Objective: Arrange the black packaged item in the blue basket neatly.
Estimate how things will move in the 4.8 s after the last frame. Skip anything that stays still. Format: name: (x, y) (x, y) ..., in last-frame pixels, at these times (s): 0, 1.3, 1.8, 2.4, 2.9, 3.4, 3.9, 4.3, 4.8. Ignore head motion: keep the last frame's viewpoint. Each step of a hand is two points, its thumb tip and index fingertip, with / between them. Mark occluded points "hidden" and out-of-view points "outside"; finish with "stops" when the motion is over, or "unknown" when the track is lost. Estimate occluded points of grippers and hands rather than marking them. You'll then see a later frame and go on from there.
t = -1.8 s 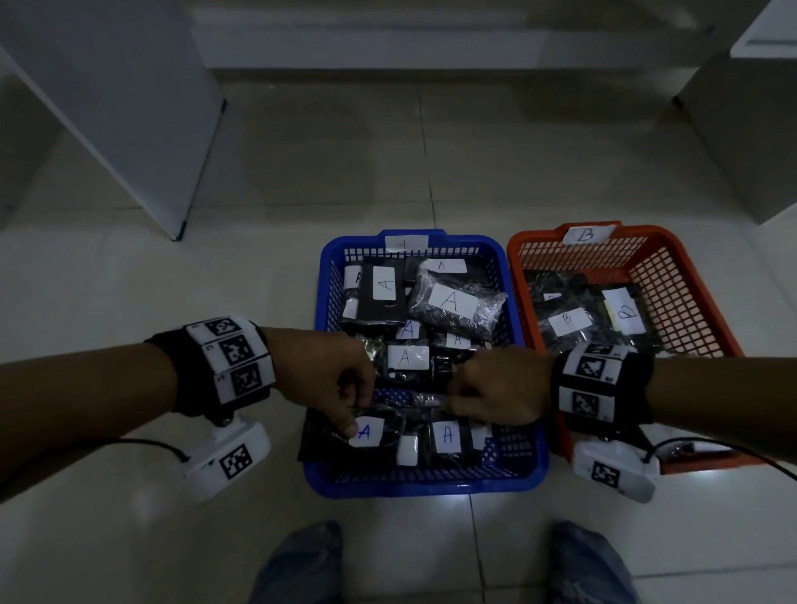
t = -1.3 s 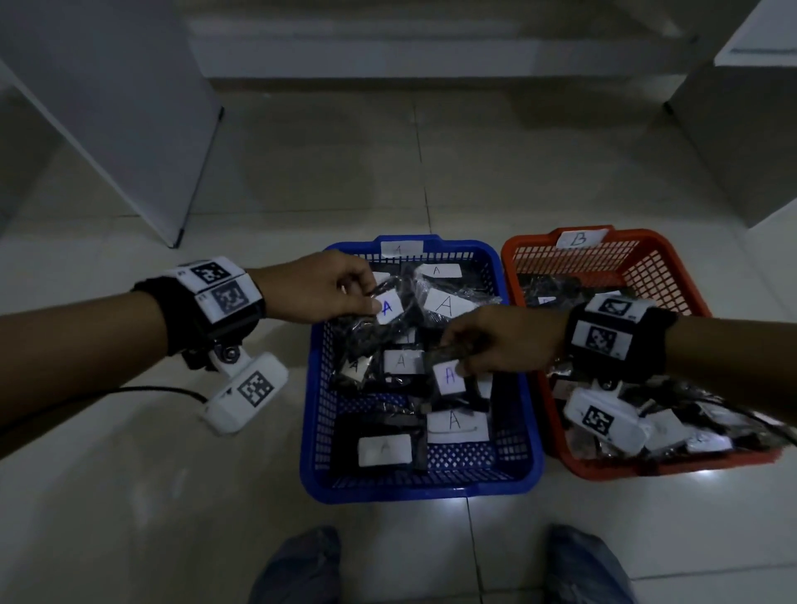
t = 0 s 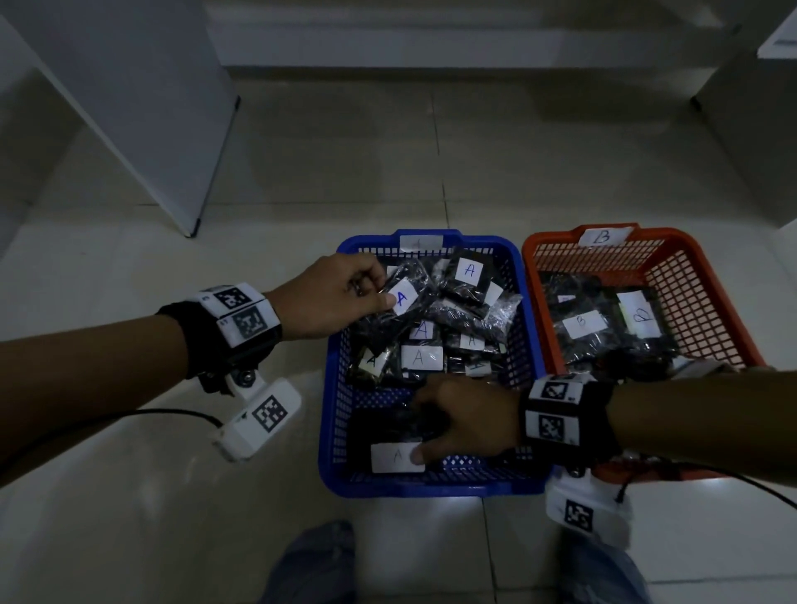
small black packet with blue A label: (397, 301) (418, 422) (415, 413) hidden hidden (428, 414) (421, 426) (401, 425) (383, 409)
flat black packet with wide A label: (396, 453) (493, 403) (477, 400) (453, 394) (469, 432) (443, 462) (443, 462) hidden hidden
black packet with glossy white A label: hidden hidden hidden hidden hidden hidden (462, 403) (485, 399) (467, 403)
left hand: (395, 297)/(385, 292) (381, 430)/(387, 418) (396, 428)/(392, 416) (424, 398)/(413, 376) (438, 431)/(427, 386) (427, 437)/(439, 398) (413, 439)/(421, 397) (397, 434)/(426, 398) (384, 417)/(404, 386)
right hand: (412, 455)/(414, 423) (487, 392)/(491, 371) (478, 384)/(481, 362) (461, 378)/(456, 359) (479, 411)/(468, 381) (475, 413)/(458, 395) (471, 385)/(466, 385) (483, 369)/(482, 372) (464, 437)/(474, 411)

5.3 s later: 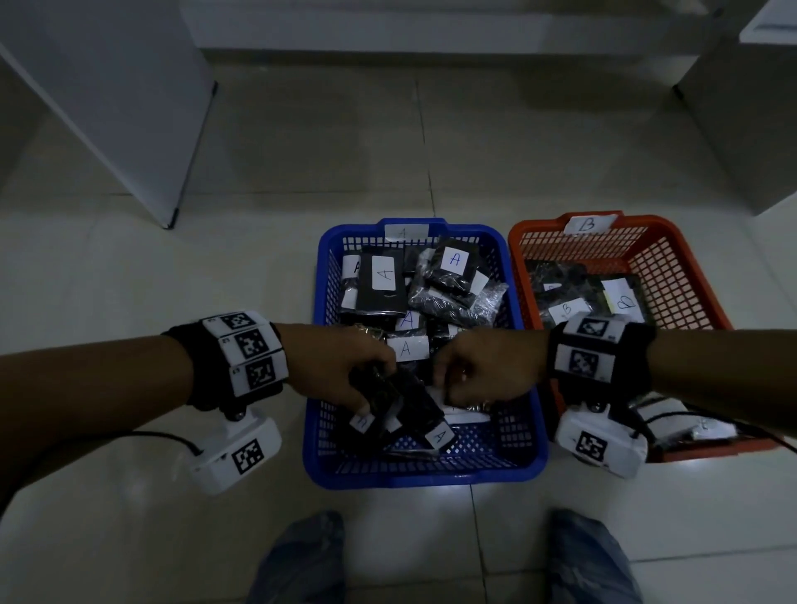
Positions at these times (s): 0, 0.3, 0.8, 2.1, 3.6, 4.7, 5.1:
small black packet with blue A label: (370, 406) (374, 397) (373, 411) (376, 404) hidden (409, 403) (413, 402)
tiny black packet labelled A: (437, 433) (437, 433) (437, 433) (455, 432) (476, 440) stops
black packet with glossy white A label: (441, 399) (427, 402) (451, 390) hidden hidden (464, 363) (458, 362)
left hand: (377, 406)/(392, 382) (379, 390)/(383, 380) (376, 406)/(377, 391) (380, 401)/(383, 382) (391, 414)/(415, 385) (347, 424)/(367, 411) (400, 411)/(412, 371)
right hand: (446, 394)/(444, 396) (454, 361)/(438, 357) (466, 376)/(462, 361) (473, 433)/(466, 437) (441, 434)/(450, 431) (468, 386)/(460, 375) (481, 439)/(439, 431)

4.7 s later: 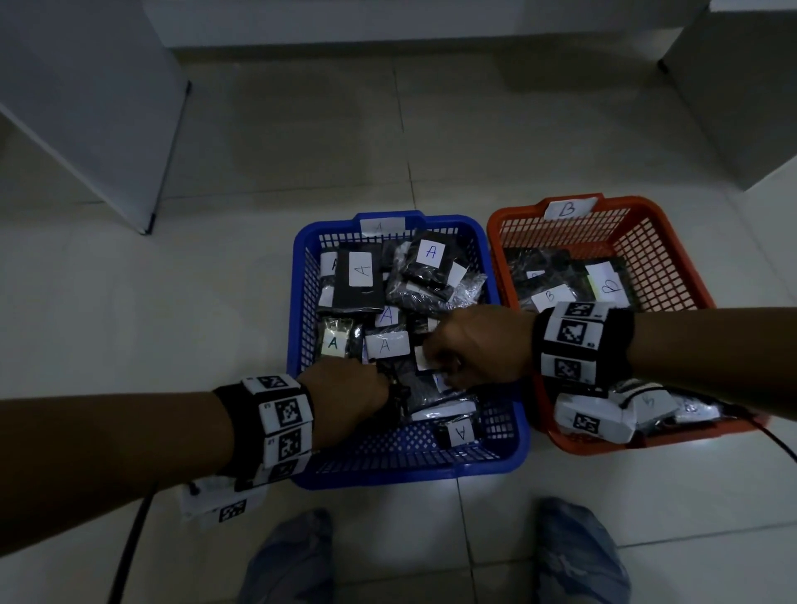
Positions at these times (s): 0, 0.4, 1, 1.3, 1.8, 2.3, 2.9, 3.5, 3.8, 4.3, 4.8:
small black packet with blue A label: (392, 399) (396, 397) (389, 399) (391, 399) (389, 398) (361, 396) (361, 396) (361, 396) hidden hidden hidden
small square black packet with blue A label: (430, 257) (430, 257) (430, 257) (430, 257) (430, 257) (430, 255) (428, 287) (389, 399) (372, 400) (369, 414) (351, 404)
tiny black packet labelled A: (458, 432) (454, 433) (458, 378) (457, 380) stops
left hand: (328, 423)/(348, 409) (381, 408)/(392, 367) (379, 414)/(370, 386) (387, 411)/(377, 377) (383, 423)/(369, 384) (375, 326)/(355, 321) (352, 333)/(351, 311) (331, 341)/(349, 316) (334, 343)/(349, 317) (333, 344)/(349, 317) (329, 348)/(349, 317)
right hand: (447, 379)/(440, 369) (463, 432)/(422, 426) (450, 365)/(433, 366) (446, 373)/(436, 369) (463, 399)/(437, 381) (418, 287)/(431, 258) (416, 310)/(421, 268) (413, 413)/(377, 385) (398, 396)/(379, 401) (392, 401)/(388, 417) (383, 401)/(359, 395)

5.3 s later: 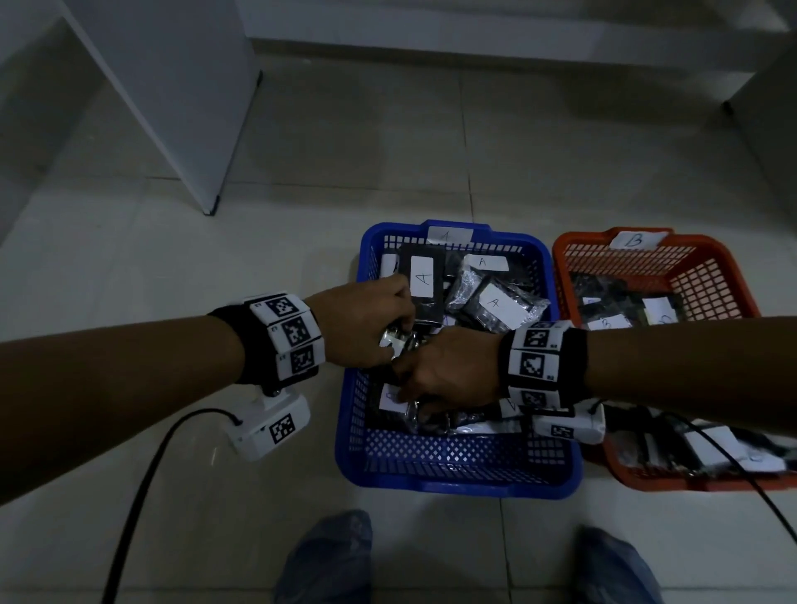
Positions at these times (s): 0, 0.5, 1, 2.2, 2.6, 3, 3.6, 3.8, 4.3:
shiny bubble-wrapped packet labelled A: (498, 303) (490, 300) (495, 304) (491, 289) (468, 396) (484, 396) stops
flat black rectangular pack labelled A: (422, 283) (422, 283) (422, 283) (430, 279) (430, 280) (441, 274) (445, 274) (452, 274) (456, 297)
glossy black packet labelled A: (487, 264) (487, 264) (487, 264) (487, 264) (487, 264) (487, 264) (481, 255) (495, 257) (485, 380)
left hand: (395, 347)/(407, 328) (398, 344)/(412, 328) (386, 430)/(377, 387) (425, 319)/(427, 285) (432, 312)/(435, 275) (447, 277)/(437, 273) (447, 278)/(438, 275) (457, 289)/(448, 284) (447, 333)/(447, 313)
right hand: (420, 409)/(402, 397) (477, 327)/(478, 281) (499, 352)/(485, 291) (490, 331)/(495, 278) (488, 423)/(459, 375) (485, 381)/(468, 357) (499, 256)/(505, 252) (523, 267)/(524, 260) (510, 405)/(497, 385)

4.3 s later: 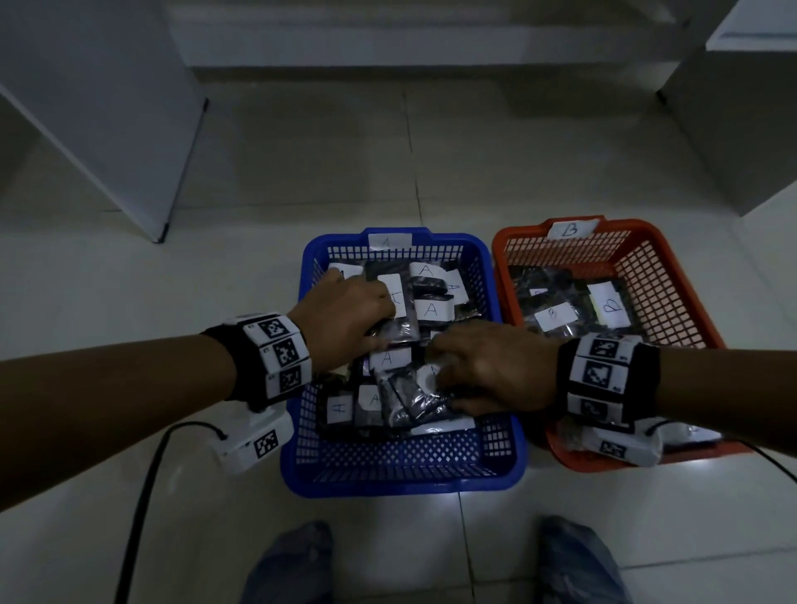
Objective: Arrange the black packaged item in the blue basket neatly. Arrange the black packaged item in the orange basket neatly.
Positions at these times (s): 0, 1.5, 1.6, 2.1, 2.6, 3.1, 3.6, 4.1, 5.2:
flat black rectangular pack labelled A: (392, 300) (400, 296) (399, 296) (402, 284) stops
glossy black packet labelled A: (426, 379) (423, 369) (422, 369) (422, 357) (422, 357) (422, 357) (422, 357) hidden hidden
crinkled shiny black packet labelled B: (555, 319) (555, 319) (555, 319) (555, 319) (555, 319) (555, 319) (555, 319) (555, 319) (571, 328)
black packet with yellow-edged B label: (609, 306) (609, 306) (609, 306) (609, 306) (609, 306) (609, 306) (609, 306) (609, 306) (637, 319)
left hand: (388, 336)/(389, 316) (405, 337)/(398, 292) (403, 336)/(399, 293) (401, 370)/(407, 318) (405, 368)/(416, 313) (460, 261)/(456, 244) (525, 272)/(511, 256) (578, 343)/(555, 334) (563, 332)/(550, 306)
right hand: (451, 401)/(440, 382) (442, 385)/(428, 347) (438, 388)/(425, 351) (439, 294)/(428, 285) (447, 288)/(429, 289) (549, 249)/(538, 256) (687, 250)/(684, 238) (672, 280)/(676, 263) (623, 305)/(605, 288)

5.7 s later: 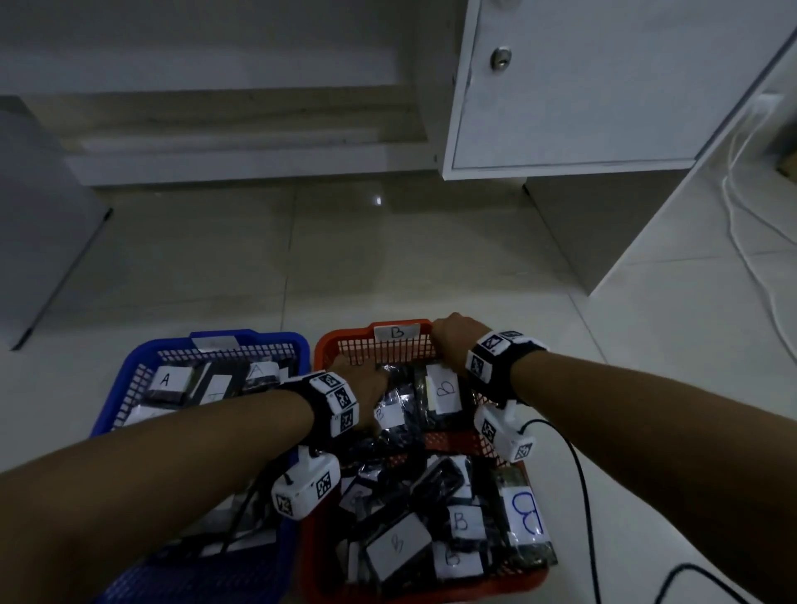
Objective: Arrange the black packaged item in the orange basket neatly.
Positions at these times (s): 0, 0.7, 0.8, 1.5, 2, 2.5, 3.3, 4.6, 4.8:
crinkled shiny black packet labelled B: (392, 411) (386, 390) (388, 391) (396, 400) (387, 396) (377, 386) stops
long packet with large blue B label: (524, 518) (524, 518) (524, 518) (524, 518) (524, 518) (520, 516) (469, 397) (432, 393) (433, 390)
left hand: (381, 430)/(381, 384) (377, 357)/(381, 348) (379, 364)/(387, 349) (376, 422)/(398, 367) (365, 431)/(374, 386) (437, 479)/(445, 452) (431, 497)/(439, 451) (428, 489)/(437, 445) (429, 491)/(438, 446)
right hand: (440, 350)/(437, 341) (460, 330)/(467, 326) (465, 341)/(472, 331) (473, 354)/(471, 336) (472, 355)/(483, 343) (487, 456)/(481, 437) (464, 371)/(455, 361) (423, 371)/(427, 349) (441, 371)/(432, 367)

